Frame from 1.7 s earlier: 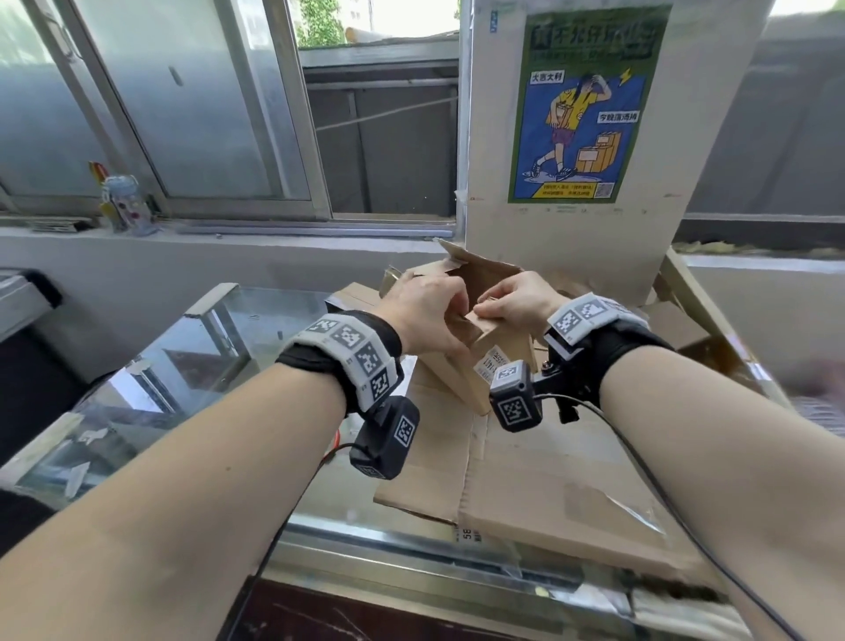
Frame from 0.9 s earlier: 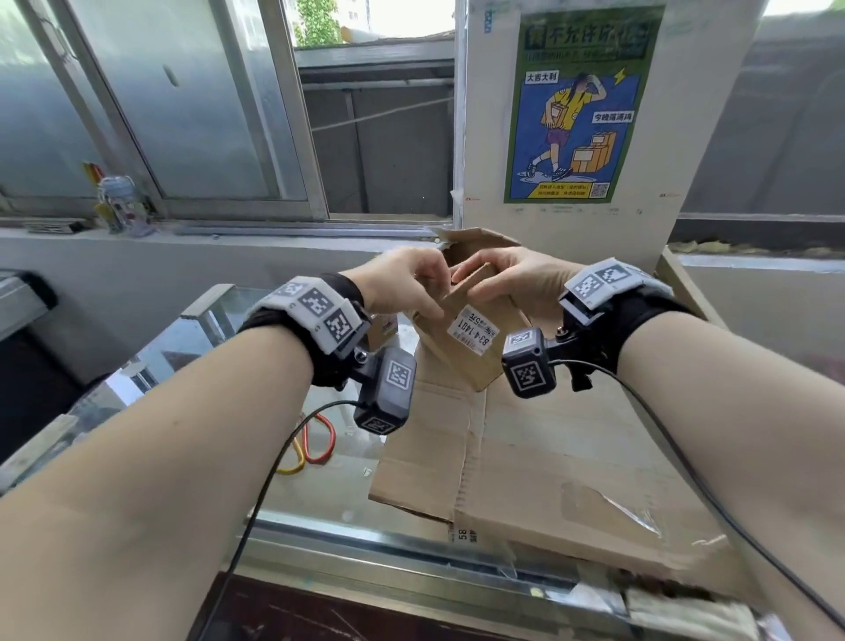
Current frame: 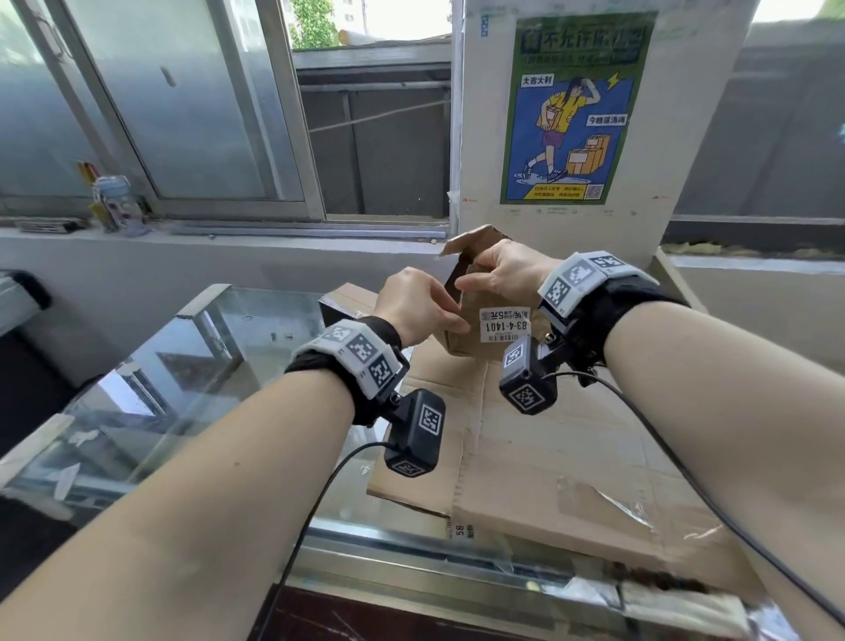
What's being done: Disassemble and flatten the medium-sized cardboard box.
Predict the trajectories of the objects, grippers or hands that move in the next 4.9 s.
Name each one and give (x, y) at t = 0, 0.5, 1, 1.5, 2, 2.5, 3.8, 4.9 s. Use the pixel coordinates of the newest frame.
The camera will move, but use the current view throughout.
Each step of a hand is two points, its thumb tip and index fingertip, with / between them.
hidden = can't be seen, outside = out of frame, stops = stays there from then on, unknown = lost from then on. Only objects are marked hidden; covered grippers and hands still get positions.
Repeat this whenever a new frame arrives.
medium cardboard box with shipping label: (486, 301) (484, 307) (485, 305) (484, 308) (481, 308) (491, 312) (497, 323) (496, 318)
left hand: (471, 326)/(460, 315) (463, 331)/(458, 326) (464, 333)/(455, 302) (469, 326)/(460, 320) (471, 303)/(456, 275) (465, 307)/(459, 309) (475, 321)/(469, 324) (457, 335)/(459, 339)
right hand: (453, 279)/(464, 289) (451, 290)/(470, 303) (454, 286)/(467, 293) (447, 286)/(464, 293) (449, 276)/(465, 292) (454, 289)/(467, 303) (476, 313)/(483, 320) (472, 308)/(475, 309)

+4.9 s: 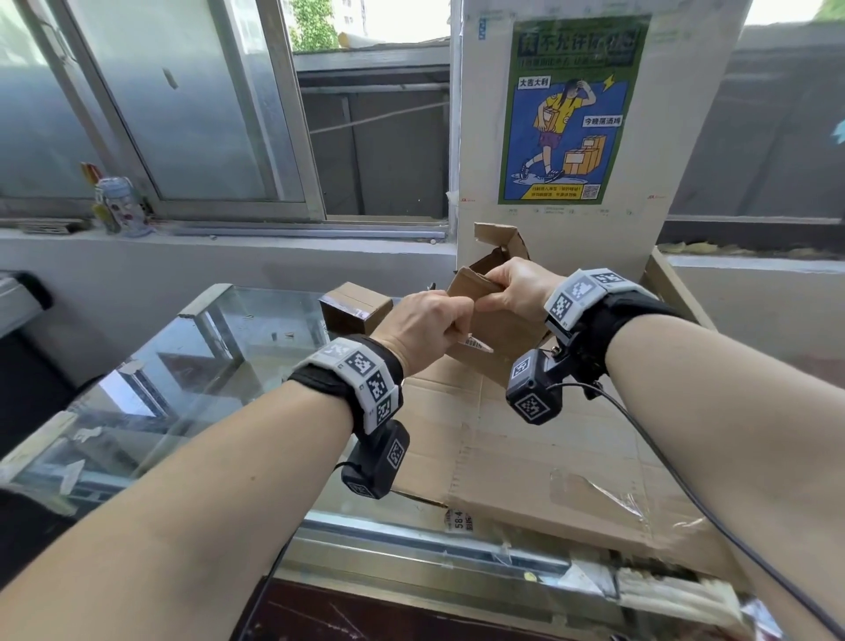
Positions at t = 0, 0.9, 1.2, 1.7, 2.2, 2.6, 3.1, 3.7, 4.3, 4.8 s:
medium cardboard box with shipping label: (494, 315) (493, 316) (490, 314) (483, 322) (494, 325) (496, 324) (484, 323) (495, 316) (474, 310) (458, 308)
left hand: (455, 331)/(457, 335) (460, 347)/(434, 341) (448, 324)/(426, 324) (422, 318)/(408, 303) (395, 324)/(431, 275) (466, 345)/(434, 345) (434, 352)/(430, 313) (488, 294)/(478, 256) (450, 338)/(449, 318) (426, 321)/(440, 281)
right hand: (470, 304)/(473, 306) (472, 306)/(478, 303) (482, 305)/(468, 266) (478, 328)/(470, 306) (484, 345)/(464, 331) (505, 343)/(475, 340) (489, 348)/(454, 349) (490, 319)/(490, 314) (515, 274)/(489, 285) (516, 286)/(493, 290)

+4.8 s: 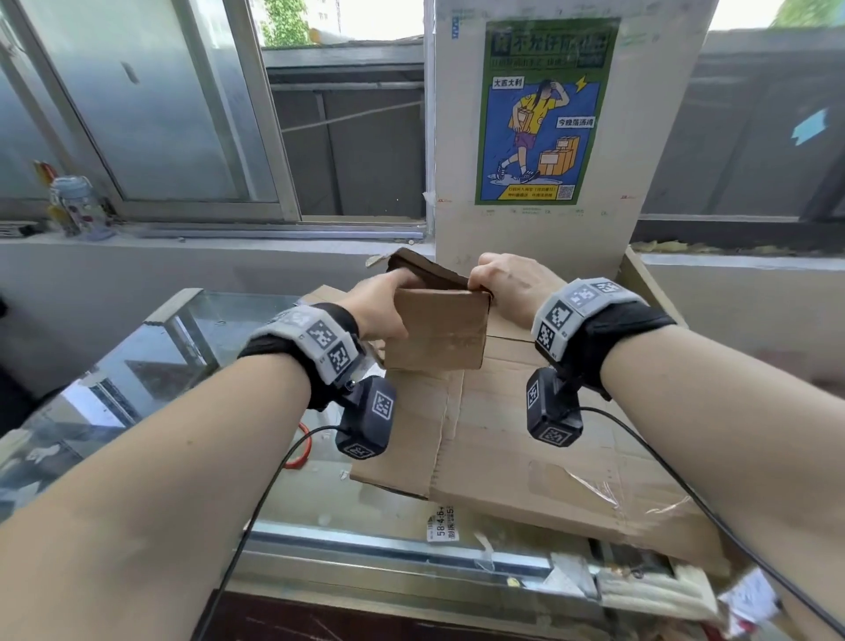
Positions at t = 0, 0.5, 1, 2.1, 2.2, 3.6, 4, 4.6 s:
medium cardboard box with shipping label: (436, 312) (415, 321) (417, 330) (407, 341) (406, 343) (394, 369) (391, 371) (388, 376)
left hand: (403, 326)/(417, 285) (447, 314)/(442, 327) (444, 328)/(461, 321) (463, 368)/(465, 367) (458, 376)/(460, 375) (440, 383)/(433, 375) (430, 386)/(428, 384) (439, 387)/(432, 381)
right hand: (493, 288)/(470, 292) (487, 308)/(444, 308) (475, 329)/(465, 325) (470, 363)/(466, 368) (470, 374)/(463, 379) (471, 405)/(455, 395) (459, 406)/(452, 409) (453, 404)/(447, 406)

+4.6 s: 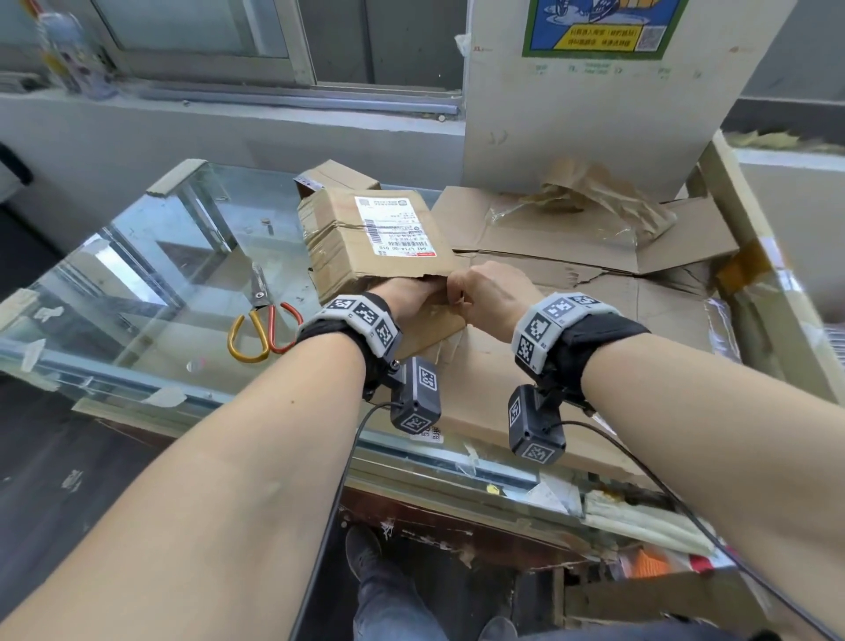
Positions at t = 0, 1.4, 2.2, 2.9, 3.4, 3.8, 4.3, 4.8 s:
medium cardboard box with shipping label: (383, 264) (372, 265) (380, 254) (420, 226) (425, 199) (429, 187) (434, 191) (516, 215)
left hand: (441, 282)/(435, 277) (430, 267)/(401, 267) (449, 266)/(432, 258) (475, 214)/(450, 202) (463, 158)/(470, 132) (482, 140)/(453, 179) (511, 165)/(422, 167) (491, 176)/(480, 199)
right hand: (454, 303)/(448, 304) (456, 270)/(462, 290) (455, 304)/(454, 307) (502, 260)/(516, 254) (515, 224)/(528, 222) (510, 232)/(533, 226) (496, 229)/(526, 214) (504, 206)/(534, 194)

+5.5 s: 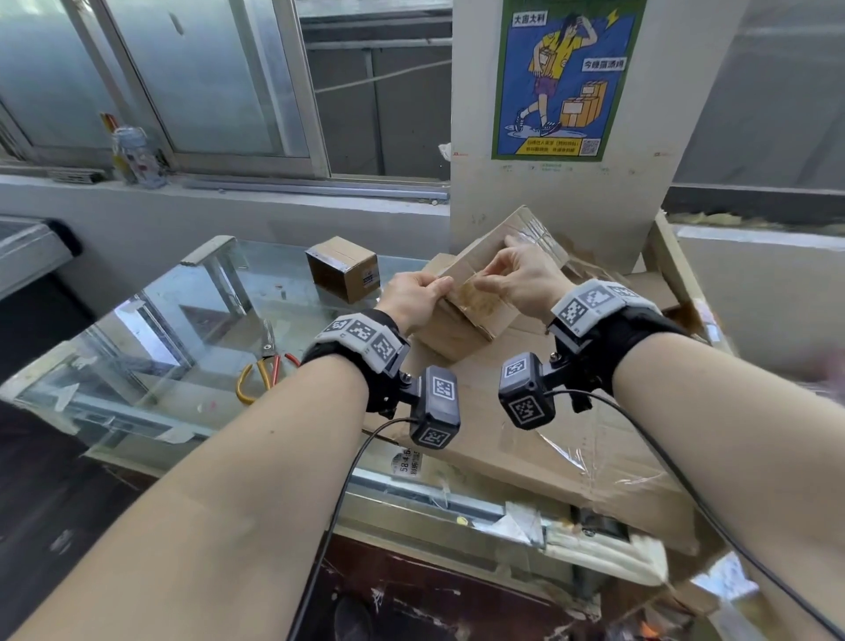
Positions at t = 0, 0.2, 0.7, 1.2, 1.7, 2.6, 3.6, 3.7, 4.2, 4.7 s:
medium cardboard box with shipping label: (481, 288) (482, 290) (479, 291) (485, 286) (491, 284) (495, 288) (497, 282) (501, 284) (504, 286) (497, 290)
left hand: (451, 277)/(456, 293) (452, 279)/(457, 293) (450, 277)/(452, 292) (462, 274)/(465, 293) (469, 266)/(468, 284) (473, 272)/(473, 288) (507, 341)/(467, 244) (510, 345)/(473, 248) (503, 344)/(481, 250) (484, 343)/(466, 250)
right hand: (471, 281)/(483, 288) (473, 289)/(482, 292) (488, 292)/(493, 289) (478, 280)/(482, 273) (471, 299)/(483, 282) (481, 298)/(494, 313) (502, 279)/(482, 300) (494, 278)/(491, 305) (514, 282)/(515, 271) (483, 277)/(495, 293)

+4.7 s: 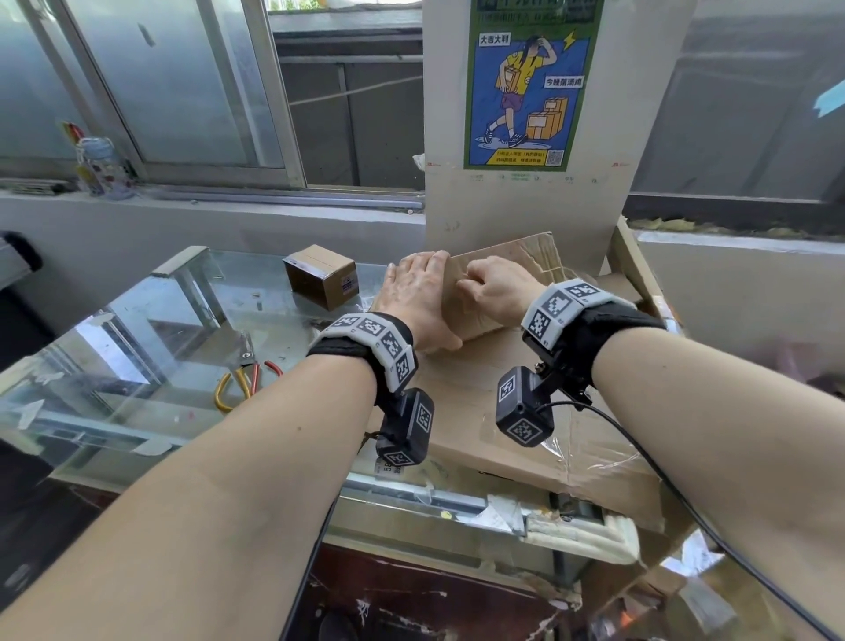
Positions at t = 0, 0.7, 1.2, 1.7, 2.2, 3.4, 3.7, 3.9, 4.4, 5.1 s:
left hand: (461, 341)/(442, 254) (448, 337)/(438, 253) (436, 343)/(433, 258) (457, 339)/(449, 246) (450, 341)/(444, 250) (467, 346)/(459, 253) (465, 350)/(458, 258) (465, 350)/(461, 258) (462, 350)/(459, 259) (487, 352)/(484, 256)
right hand: (459, 278)/(470, 293) (470, 277)/(480, 292) (470, 289)/(472, 298) (466, 286)/(471, 296) (462, 288)/(464, 296) (465, 290)/(472, 306) (481, 296)/(488, 311) (484, 295)/(488, 310) (501, 302)/(501, 305) (511, 291)/(500, 288)

